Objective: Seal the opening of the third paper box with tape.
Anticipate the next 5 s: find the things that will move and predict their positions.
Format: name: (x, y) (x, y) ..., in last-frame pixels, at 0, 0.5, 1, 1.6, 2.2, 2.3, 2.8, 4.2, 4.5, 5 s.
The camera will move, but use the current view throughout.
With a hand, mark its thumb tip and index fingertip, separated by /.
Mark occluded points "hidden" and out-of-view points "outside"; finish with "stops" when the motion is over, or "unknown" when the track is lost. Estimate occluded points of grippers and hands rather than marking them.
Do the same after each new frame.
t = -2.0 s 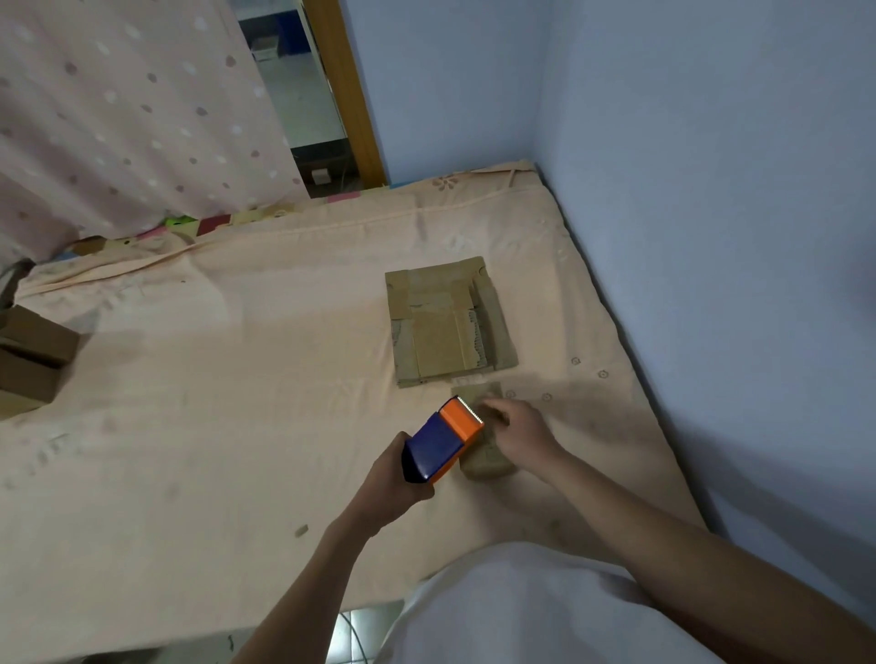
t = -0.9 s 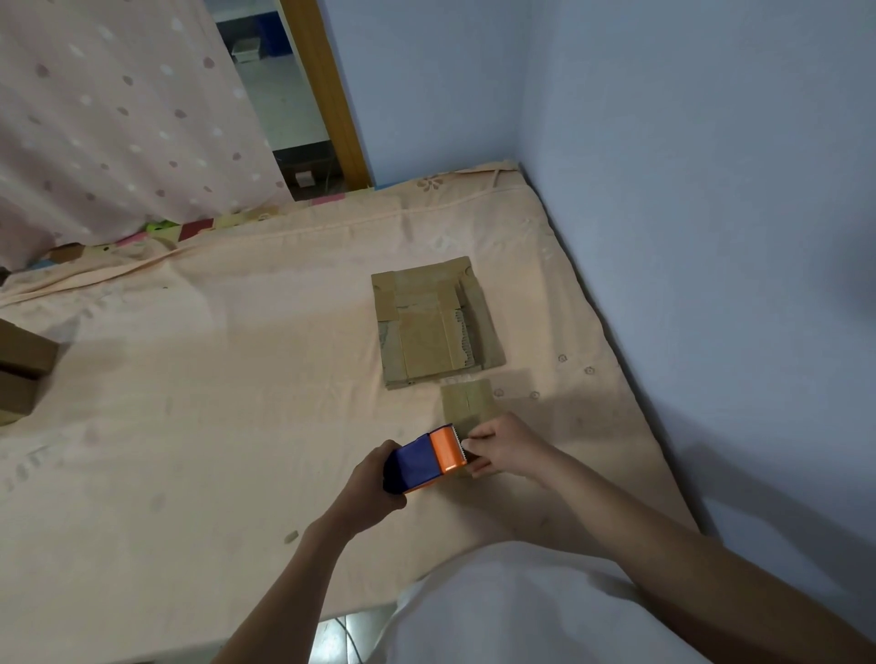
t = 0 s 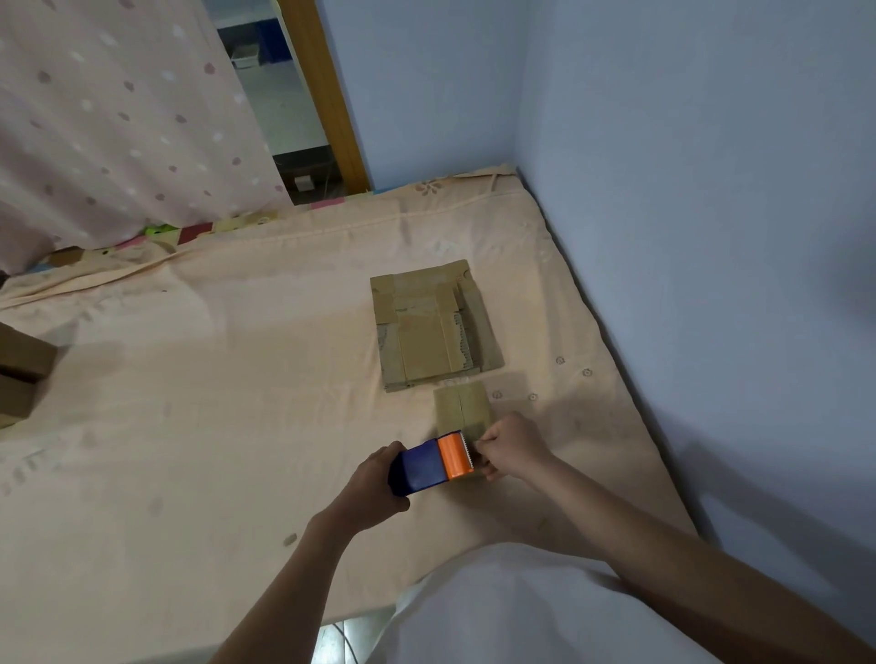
left hand: (401, 501)/(404, 469) (407, 490)/(429, 430) (404, 489)/(427, 441) (407, 488)/(428, 449) (408, 486)/(425, 441) (405, 488)/(423, 444) (392, 489)/(415, 447) (405, 497)/(433, 438) stops
right hand: (477, 441)/(477, 453) (496, 444)/(492, 456) (494, 443)/(493, 457) (497, 446)/(496, 453) (502, 447)/(500, 454) (502, 450)/(501, 459) (511, 447)/(508, 457) (505, 432)/(511, 439) (507, 448)/(510, 454) (512, 452)/(508, 458)

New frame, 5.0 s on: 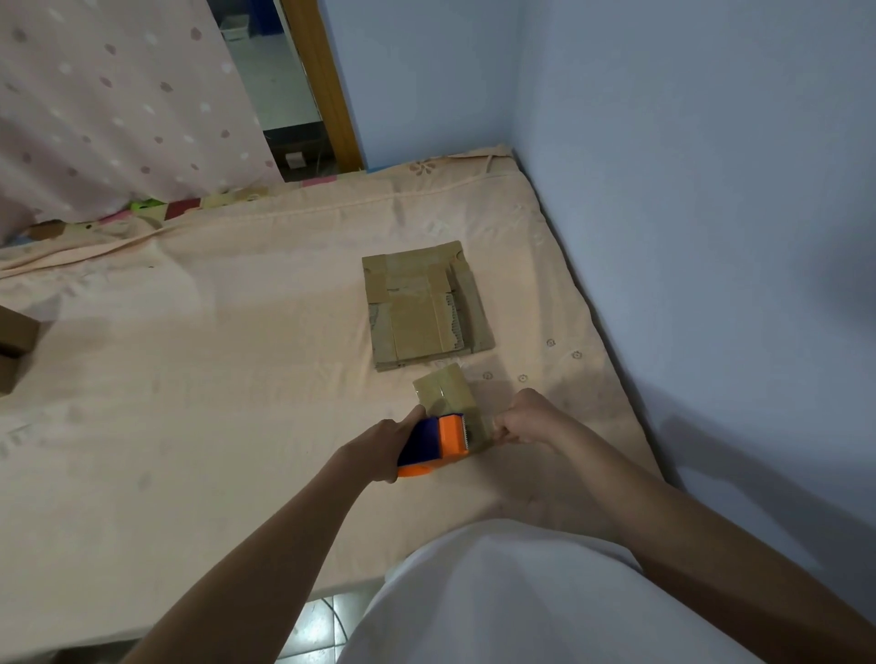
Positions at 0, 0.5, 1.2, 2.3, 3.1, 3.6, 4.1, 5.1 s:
blue and orange tape dispenser: (431, 444) (435, 443) (440, 440) (412, 455) (408, 446) (402, 439) (400, 438) (377, 444)
small brown cardboard box: (453, 404) (453, 404) (453, 404) (461, 409) (464, 410) (453, 405) (432, 410) (431, 412)
left hand: (395, 470)/(423, 419) (396, 469)/(425, 417) (400, 467)/(432, 412) (378, 485)/(408, 433) (364, 475)/(401, 429) (362, 460)/(401, 421) (365, 457)/(402, 418) (347, 467)/(382, 421)
right hand: (501, 430)/(497, 435) (502, 423)/(503, 437) (493, 413)/(494, 425) (471, 420)/(493, 414) (485, 420)/(496, 424) (467, 419)/(497, 422) (449, 427)/(446, 380) (454, 435)/(436, 384)

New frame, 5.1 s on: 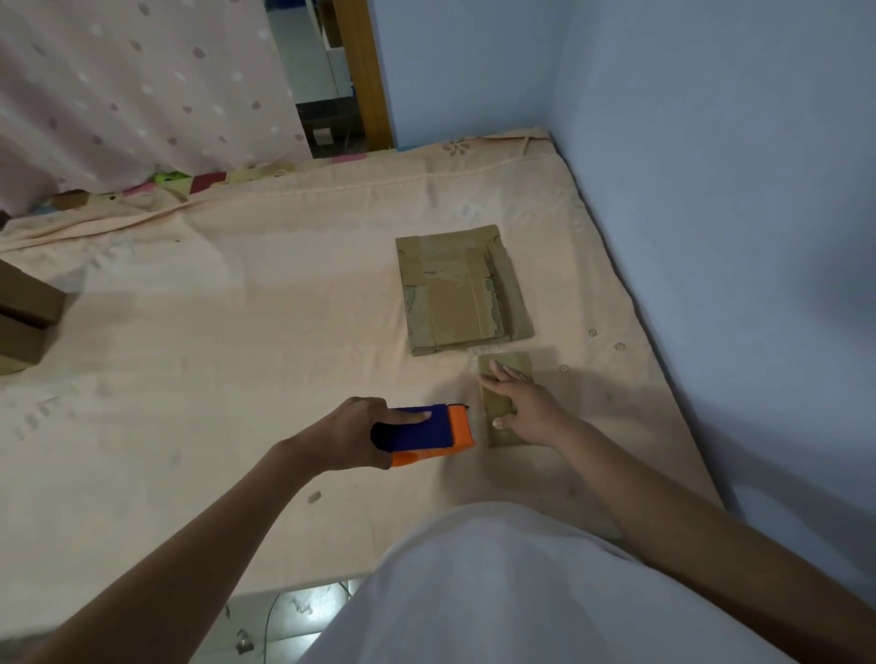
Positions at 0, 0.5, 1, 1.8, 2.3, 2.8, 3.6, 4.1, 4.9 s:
blue and orange tape dispenser: (424, 431) (419, 428) (419, 418) (428, 417) (421, 402) (405, 425) stops
left hand: (390, 454)/(427, 407) (381, 447)/(424, 405) (380, 437)/(428, 399) (412, 419)/(449, 399) (414, 414)/(416, 394) (411, 462)/(430, 426) (473, 430)/(467, 434) (481, 426)/(473, 433) (471, 434)/(467, 413)
right hand: (496, 425)/(479, 372) (484, 418)/(477, 370) (489, 413)/(478, 368) (492, 414)/(478, 372) (492, 412)/(478, 374) (496, 411)/(478, 371) (499, 411)/(478, 371) (499, 413)/(477, 372) (508, 397)/(492, 365)

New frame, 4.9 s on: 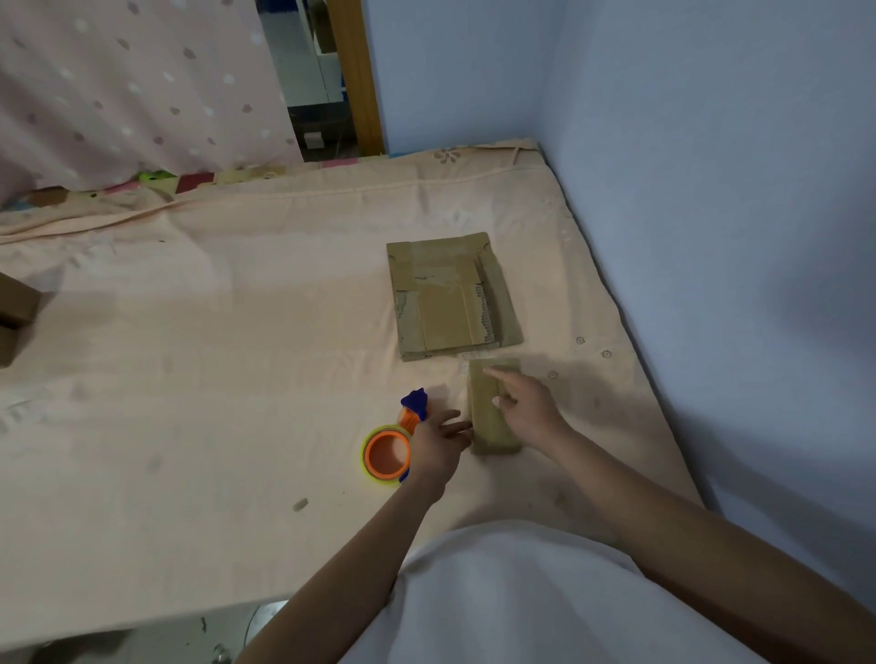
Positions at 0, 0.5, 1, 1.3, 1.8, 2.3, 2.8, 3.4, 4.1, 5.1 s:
small brown cardboard box: (494, 407) (500, 405) (481, 404) (487, 405) (487, 405) (487, 405) (484, 405) (489, 404) (485, 405) (507, 377)
left hand: (461, 439)/(458, 418) (468, 433)/(492, 405) (448, 432)/(455, 421) (465, 447)/(466, 414) (471, 446)/(469, 408) (481, 431)/(469, 409) (484, 438)/(471, 411) (475, 435)/(472, 406) (452, 423)/(460, 428) (449, 362)/(471, 368)
right hand: (499, 402)/(483, 371) (528, 396)/(500, 376) (522, 435)/(494, 398) (524, 450)/(504, 400) (511, 448)/(502, 393) (498, 438)/(504, 396) (499, 443)/(502, 395) (506, 447)/(507, 397) (508, 426)/(504, 399) (556, 353)/(537, 354)

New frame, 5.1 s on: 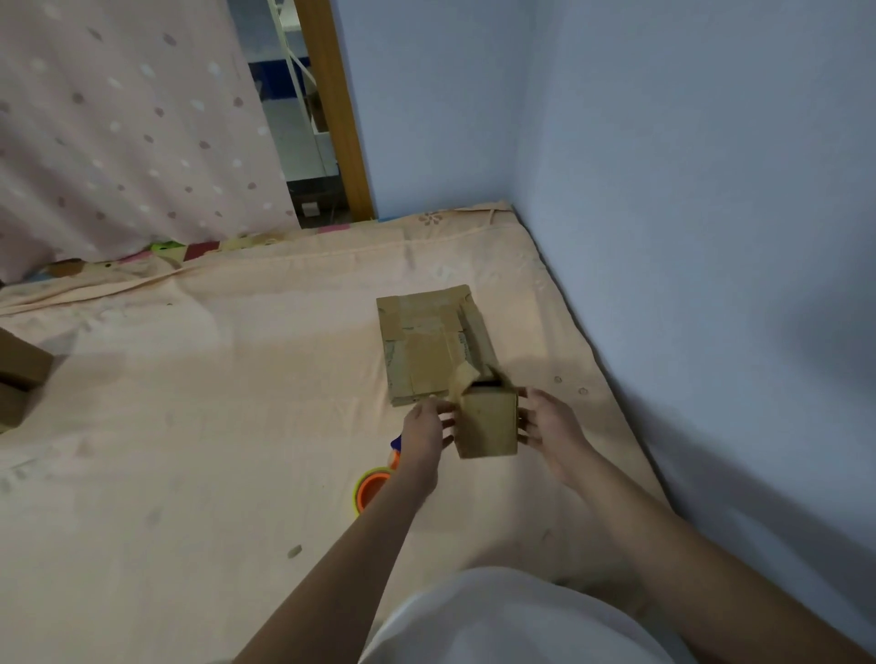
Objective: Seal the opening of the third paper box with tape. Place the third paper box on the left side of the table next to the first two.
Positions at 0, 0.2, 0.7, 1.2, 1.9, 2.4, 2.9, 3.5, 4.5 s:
small brown cardboard box: (485, 415) (484, 456) (486, 487) (484, 489) (505, 485) (507, 487) (500, 489) (503, 487) (371, 497)
left hand: (431, 403)/(452, 409) (447, 427)/(458, 434) (486, 492)/(458, 482) (440, 503)/(444, 505) (489, 476)/(460, 483) (489, 494)/(462, 486) (445, 500)/(452, 487) (460, 464)/(458, 472) (307, 481)/(327, 483)
right hand: (527, 391)/(511, 392) (518, 421)/(504, 431) (489, 476)/(496, 468) (536, 474)/(526, 491) (503, 468)/(544, 413) (523, 473)/(533, 489) (549, 469)/(542, 486) (544, 457)/(540, 472) (414, 444)/(416, 466)

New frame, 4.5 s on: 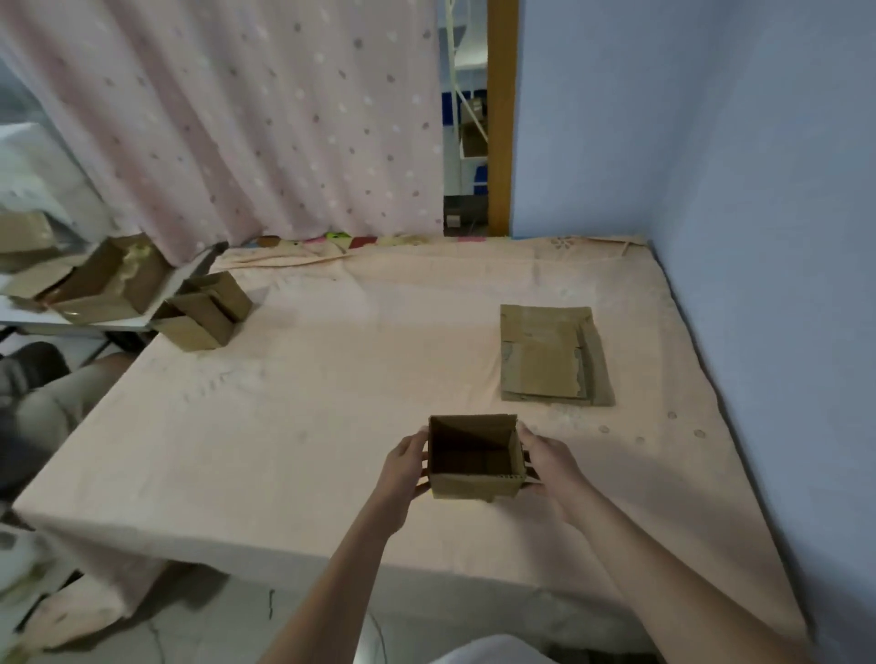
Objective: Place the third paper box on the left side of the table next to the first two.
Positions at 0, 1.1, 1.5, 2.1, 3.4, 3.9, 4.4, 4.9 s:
small brown cardboard box: (475, 456) (200, 468) (165, 405) (139, 367) (160, 340) (157, 347) stops
left hand: (430, 426)/(440, 436) (151, 456)/(171, 461) (121, 399)/(138, 407) (103, 355)/(118, 364) (138, 329)/(151, 337) (127, 316)/(138, 309) (158, 310)/(176, 301) (220, 328)/(238, 308)
right hand: (520, 422)/(516, 444) (246, 433)/(244, 458) (198, 372)/(214, 407) (175, 346)/(178, 365) (186, 321)/(192, 346) (154, 307)/(177, 309) (165, 312)/(195, 312) (232, 332)/(265, 334)

